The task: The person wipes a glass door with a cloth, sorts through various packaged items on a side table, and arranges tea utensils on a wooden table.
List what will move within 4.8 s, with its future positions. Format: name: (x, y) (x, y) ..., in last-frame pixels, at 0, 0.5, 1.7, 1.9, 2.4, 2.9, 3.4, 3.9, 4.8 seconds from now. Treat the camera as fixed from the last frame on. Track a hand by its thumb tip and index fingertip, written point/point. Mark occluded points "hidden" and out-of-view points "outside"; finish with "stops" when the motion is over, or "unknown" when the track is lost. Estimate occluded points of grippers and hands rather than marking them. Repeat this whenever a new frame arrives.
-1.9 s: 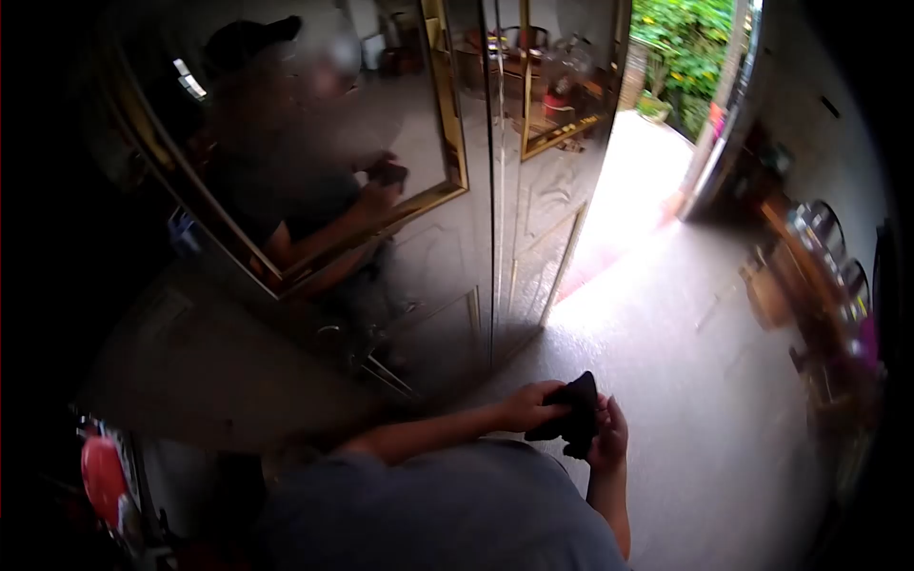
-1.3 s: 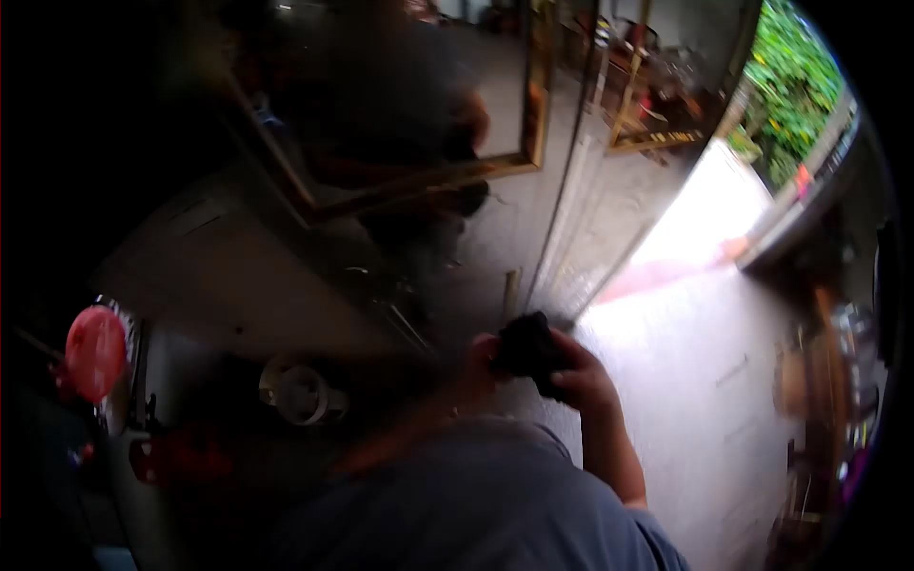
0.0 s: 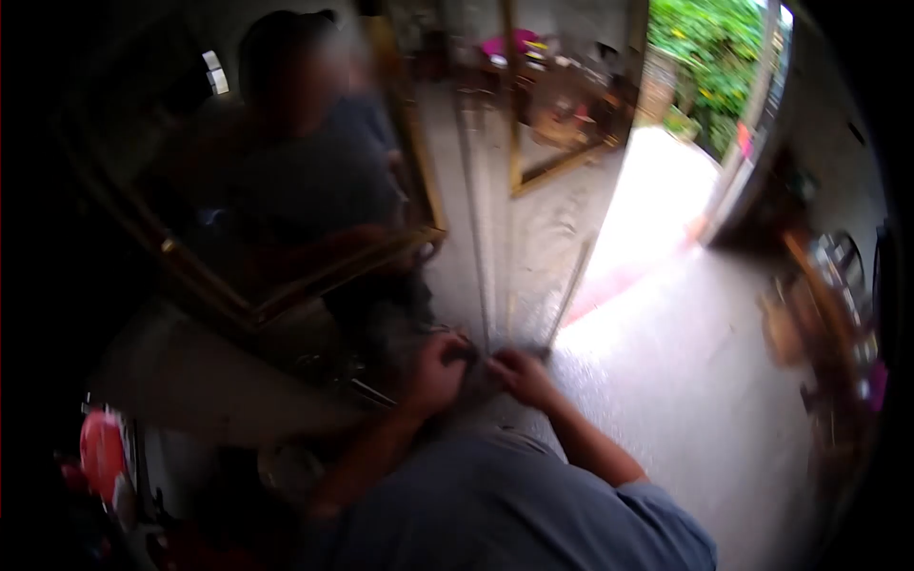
dark brown cleaning cloth: (478, 383) (441, 306) (335, 198) (286, 74) (353, 167) (293, 237) (225, 183) (301, 234) (306, 231)
left hand: (463, 362)/(463, 348) (324, 325)/(286, 307) (202, 302)/(171, 264) (197, 309)/(161, 267) (210, 294)/(168, 264) (207, 309)/(161, 274) (194, 300)/(160, 278) unknown
right hand: (487, 371)/(492, 364) (409, 292)/(418, 293) (324, 213)/(305, 177) (276, 66)/outside (357, 189)/(327, 144) (301, 273)/(264, 239) (229, 201)/(190, 151) (308, 243)/(277, 212) (311, 241)/(283, 210)

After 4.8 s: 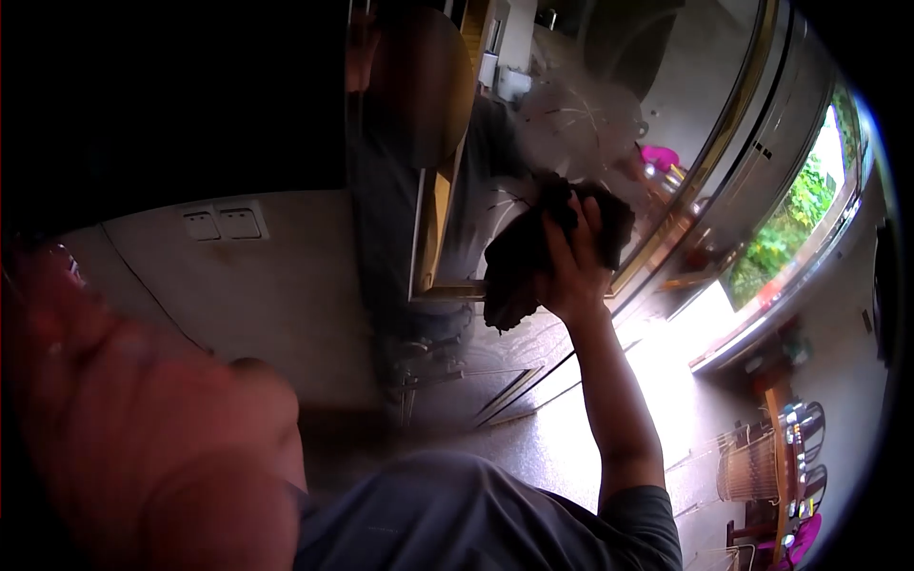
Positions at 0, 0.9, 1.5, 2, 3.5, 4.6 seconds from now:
dark brown cleaning cloth: (550, 246) (549, 292) (606, 269) (613, 285) (685, 259) (755, 143)
left hand: (217, 468)/(45, 274) (324, 250)/(324, 188) (410, 241)/(371, 180) (400, 220)/(359, 179) (714, 197)/(729, 161) (709, 197)/(721, 163)
right hand: (542, 255)/(542, 213) (529, 302)/(536, 273) (592, 259)/(632, 235) (587, 287)/(617, 255) (672, 262)/(681, 235) (745, 134)/(778, 113)

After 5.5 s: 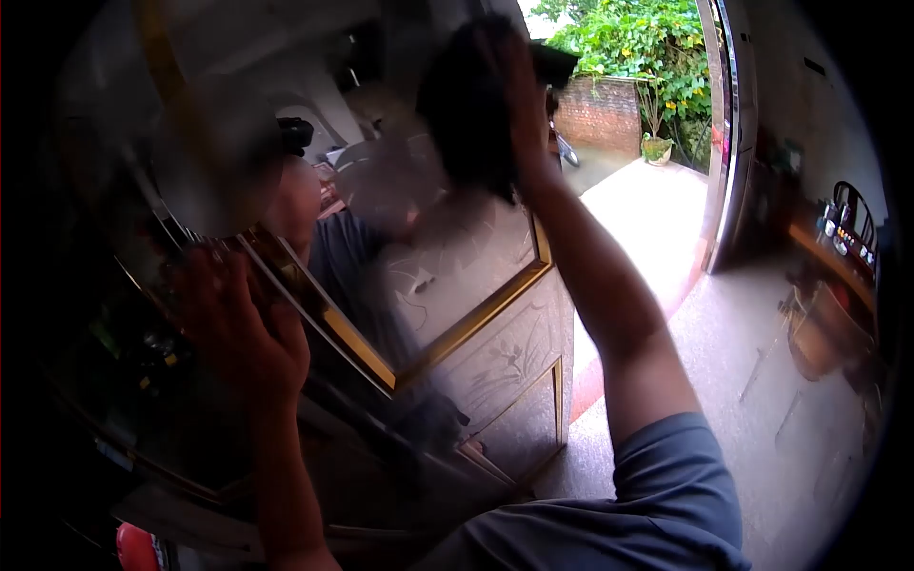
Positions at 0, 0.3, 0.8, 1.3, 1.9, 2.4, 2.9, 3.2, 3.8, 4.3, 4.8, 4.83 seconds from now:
dark brown cleaning cloth: (478, 107) (522, 273) (499, 191) (499, 176) (466, 63) (263, 192) (494, 135) (553, 300) (427, 361) (404, 398) (469, 359) (450, 374)
left hand: (279, 300)/(235, 250) (278, 300)/(234, 247) (285, 297)/(239, 250) (286, 297)/(236, 248) (292, 303)/(252, 259) (304, 314)/(262, 271) (277, 303)/(242, 257) (275, 299)/(242, 257) (272, 292)/(236, 250) (276, 292)/(238, 250) (268, 287)/(228, 247) (268, 288)/(229, 247)
right hand: (461, 116)/(479, 52) (511, 276)/(528, 223) (503, 176)/(508, 125) (497, 161)/(505, 102) (451, 31)/outside (261, 204)/(210, 141) (491, 109)/(526, 60) (541, 272)/(552, 246) (431, 373)/(417, 343) (395, 410)/(379, 380) (475, 341)/(482, 318) (456, 361)/(459, 337)

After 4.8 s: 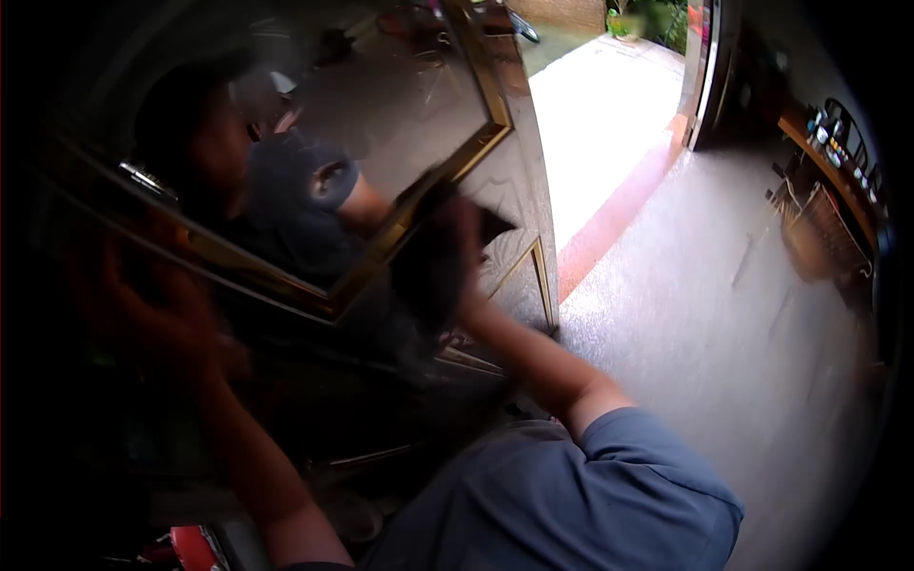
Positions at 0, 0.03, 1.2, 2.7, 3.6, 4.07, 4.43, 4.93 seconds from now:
dark brown cleaning cloth: (440, 257) (421, 279) (497, 195) (336, 192) (312, 191) (32, 236) (357, 318) (49, 225)
left hand: (164, 255)/(108, 230) (164, 255)/(108, 231) (163, 261)/(112, 233) (174, 266)/(117, 237) (159, 288)/(122, 260) (171, 348)/(124, 323) (133, 394)/(101, 371) (138, 430)/(102, 410)
right hand: (443, 235)/(447, 207) (425, 263)/(424, 234) (491, 171)/(505, 139) (309, 243)/(297, 162) (299, 232)/(268, 189) unknown

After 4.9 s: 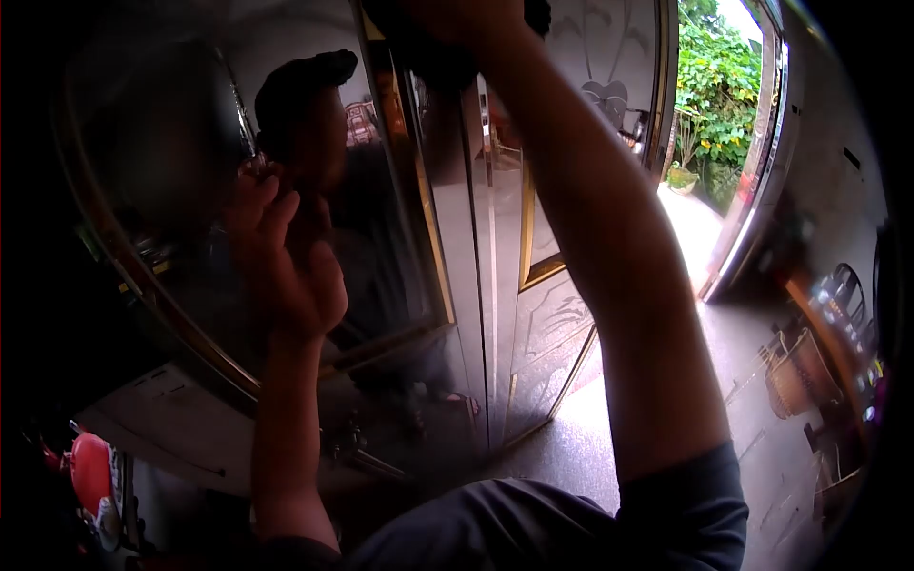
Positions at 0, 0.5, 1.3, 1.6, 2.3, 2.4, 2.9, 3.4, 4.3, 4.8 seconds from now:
dark brown cleaning cloth: (443, 31) (482, 325) (315, 291) (335, 220) (321, 346) (338, 277) (153, 281) (267, 366) (275, 347) (514, 357)
left hand: (321, 242)/(293, 189) (318, 247)/(301, 200) (269, 365)/(246, 340) (283, 382)/(268, 363) (267, 413)/(267, 410) (271, 424)/(270, 420) (292, 443)/(291, 433) (284, 432)/(283, 416) (367, 385)/(371, 366) (510, 314)/(534, 291)
right hand: outside (460, 340)/(464, 302) (307, 326)/(267, 289) (337, 253)/(295, 204) (339, 354)/(289, 350) (352, 296)/(293, 287) (98, 238)/(61, 183) (284, 407)/(259, 389) (347, 362)/(331, 349) (505, 344)/(538, 322)

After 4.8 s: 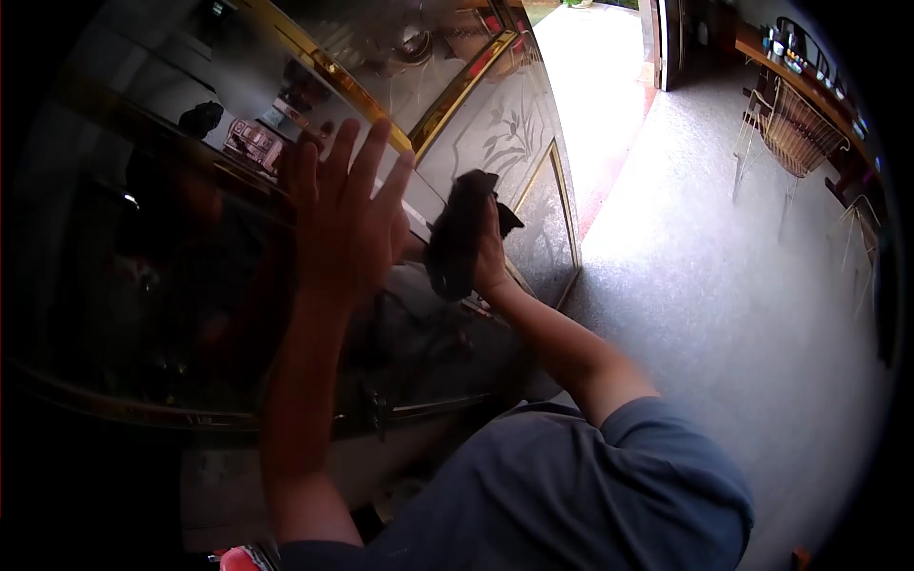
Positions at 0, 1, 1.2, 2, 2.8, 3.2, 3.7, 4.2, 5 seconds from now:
dark brown cleaning cloth: (464, 236) (491, 176) (481, 89) (657, 147) (732, 133) (726, 91) (724, 54) (704, 27) (721, 7)
left hand: (392, 200)/(400, 160) (374, 178)/(368, 146) (372, 182)/(359, 154) (644, 165)/(646, 161) (731, 124)/(727, 114) (720, 90)/(721, 91) (712, 36)/(719, 44) (694, 17)/(696, 22) (715, 5)/(715, 7)
right hand: (448, 229)/(465, 187) (470, 173)/(484, 144) (464, 102)/(490, 63) (642, 132)/(643, 140) (715, 137)/(718, 120) (716, 78)/(716, 85) (735, 57)/(733, 62) (712, 33)/(710, 30) (724, 6)/(728, 10)

